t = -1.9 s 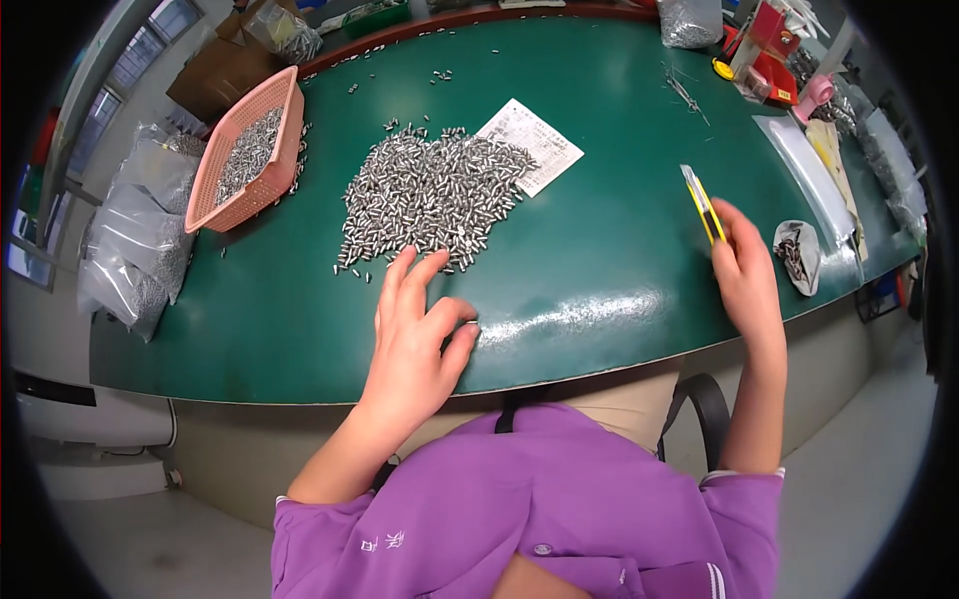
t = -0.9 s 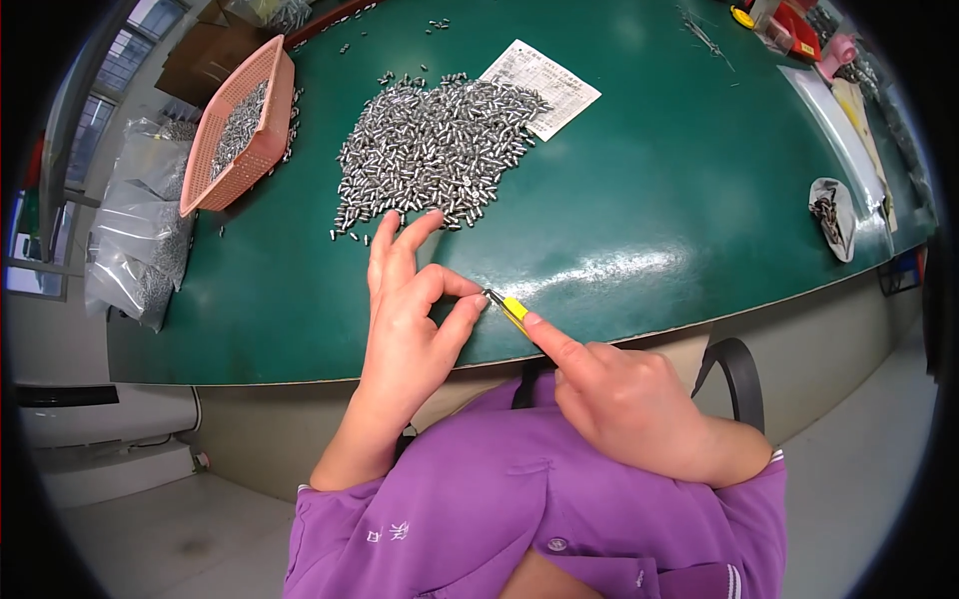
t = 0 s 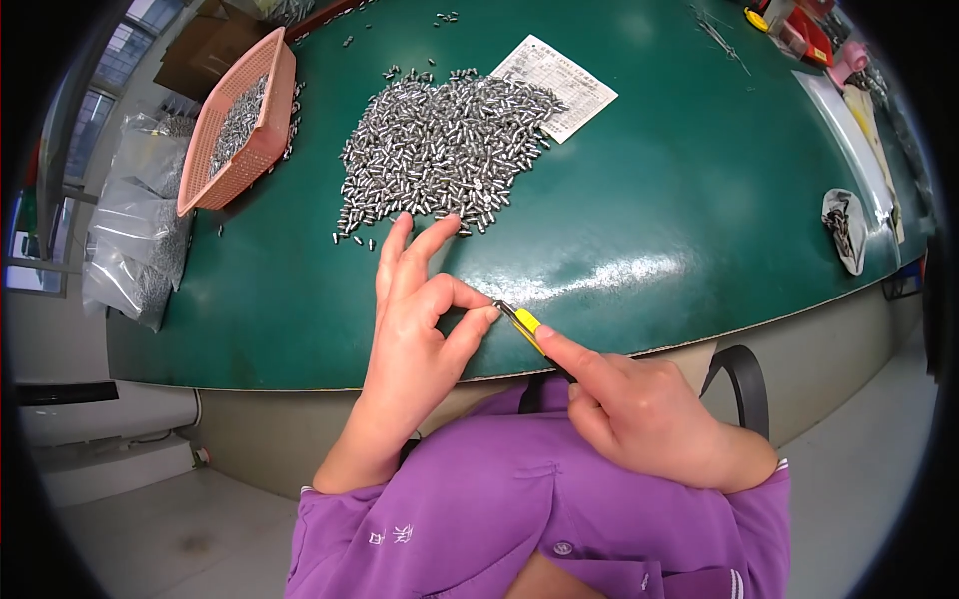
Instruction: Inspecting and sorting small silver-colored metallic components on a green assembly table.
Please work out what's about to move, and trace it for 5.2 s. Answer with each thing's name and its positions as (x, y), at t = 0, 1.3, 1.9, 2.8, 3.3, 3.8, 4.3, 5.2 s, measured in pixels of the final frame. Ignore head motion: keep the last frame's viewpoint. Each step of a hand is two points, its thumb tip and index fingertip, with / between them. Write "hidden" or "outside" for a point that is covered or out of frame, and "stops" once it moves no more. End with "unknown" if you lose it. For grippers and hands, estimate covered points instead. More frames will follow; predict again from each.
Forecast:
yellow utility knife: (535, 334) (738, 187) stops
left hand: (485, 310)/(471, 310) (450, 291)/(440, 288) (451, 287)/(447, 285) (512, 543)/(549, 550) (528, 514)/(553, 515) (523, 522)/(549, 523) (522, 522)/(541, 509) (523, 516)/(530, 503)
right hand: (584, 395)/(550, 332) (578, 546)/(565, 528) (615, 524)/(591, 510) (621, 555)/(602, 554) (588, 530)/(564, 529) (578, 534)/(565, 527) (588, 548)/(574, 532) (583, 544)/(569, 549)

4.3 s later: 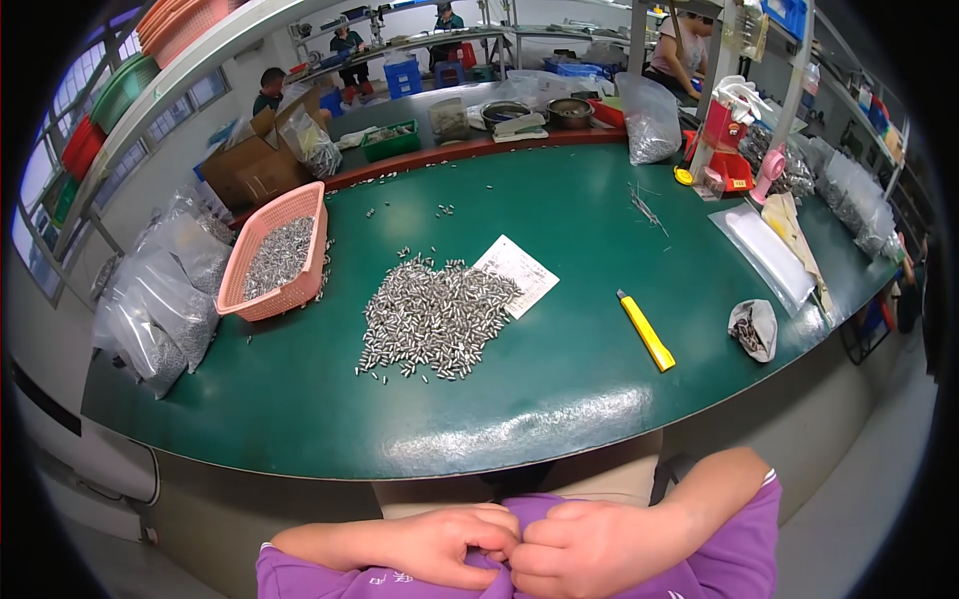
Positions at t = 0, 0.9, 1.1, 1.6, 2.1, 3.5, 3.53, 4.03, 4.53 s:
left hand: (493, 576)/(507, 564) (493, 577)/(499, 567) (500, 589)/(510, 571) (467, 473)/(464, 465) (430, 318)/(448, 319) (463, 358)/(474, 365) (462, 357)/(473, 363) (439, 343)/(465, 347) (463, 360)/(473, 358)
right hand: (546, 582)/(533, 570) (541, 574)/(529, 577) (528, 585)/(518, 583) (531, 585)/(504, 586) (499, 401)/(491, 386) (486, 345)/(477, 333) (488, 343)/(481, 331) (495, 360)/(493, 352) (482, 361)/(481, 351)

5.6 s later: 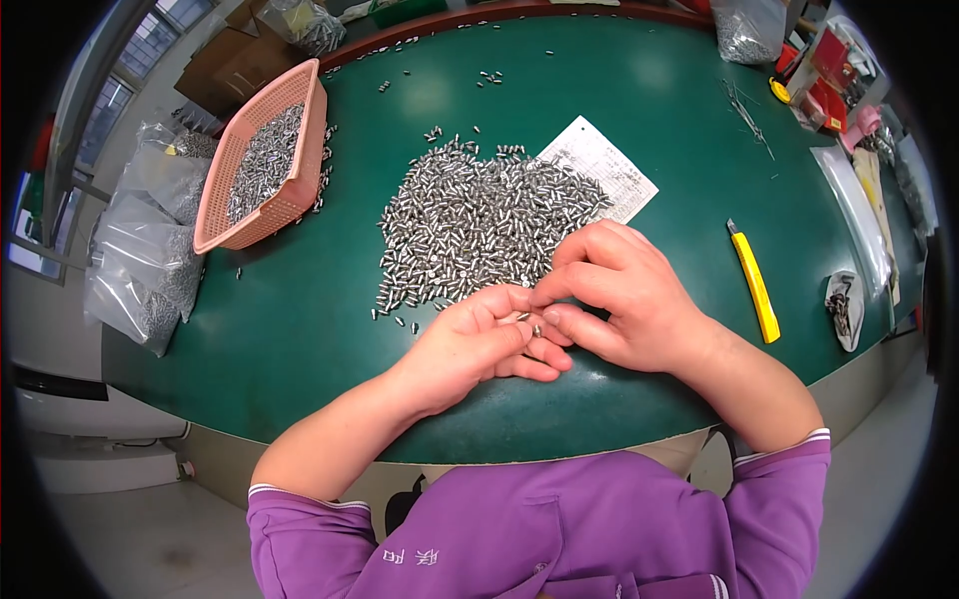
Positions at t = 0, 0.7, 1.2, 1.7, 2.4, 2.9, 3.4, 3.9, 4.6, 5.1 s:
handful of small silver components: (530, 323) (538, 318) (543, 314) (483, 308) (500, 325) (534, 311) (523, 328) (534, 361) (537, 321) (540, 324)
left hand: (530, 320)/(556, 307) (524, 368)/(570, 283) (523, 348)/(561, 264) (468, 262)/(508, 256) (473, 263)/(530, 281) (525, 310)/(540, 295) (524, 342)/(550, 285) (519, 364)/(566, 287) (500, 338)/(548, 251) (506, 334)/(556, 258)
right hand: (557, 313)/(546, 296) (550, 312)/(551, 299) (616, 228)/(597, 203) (570, 292)/(562, 284) (573, 293)/(569, 282) (553, 313)/(548, 293) (562, 298)/(553, 282) (553, 314)/(544, 297) (566, 301)/(553, 283) (567, 321)/(558, 306)

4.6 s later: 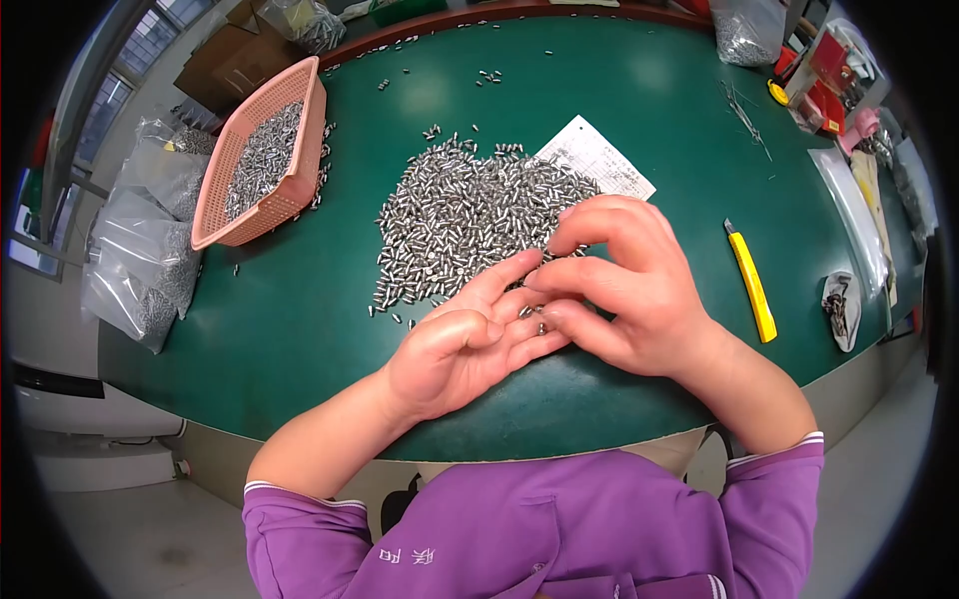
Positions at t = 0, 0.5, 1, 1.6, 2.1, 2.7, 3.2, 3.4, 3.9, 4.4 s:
handful of small silver components: (533, 317) (536, 320) (526, 320) (555, 341) (542, 319) (529, 316) (505, 310) (495, 307) (497, 326) (504, 325)
left hand: (497, 334)/(544, 248) (503, 330)/(552, 255) (488, 301)/(551, 257) (487, 298)/(581, 287) (475, 286)/(570, 260) (487, 287)/(557, 258) (522, 304)/(540, 306) (479, 275)/(516, 275) (501, 287)/(524, 289) (504, 288)/(530, 304)
right hand: (563, 297)/(550, 278) (564, 317)/(555, 302) (552, 322)/(546, 304) (557, 314)/(550, 295) (597, 235)/(591, 215) (563, 290)/(570, 269) (555, 305)/(548, 286) (571, 275)/(569, 261) (561, 295)/(560, 281) (560, 288)/(555, 273)

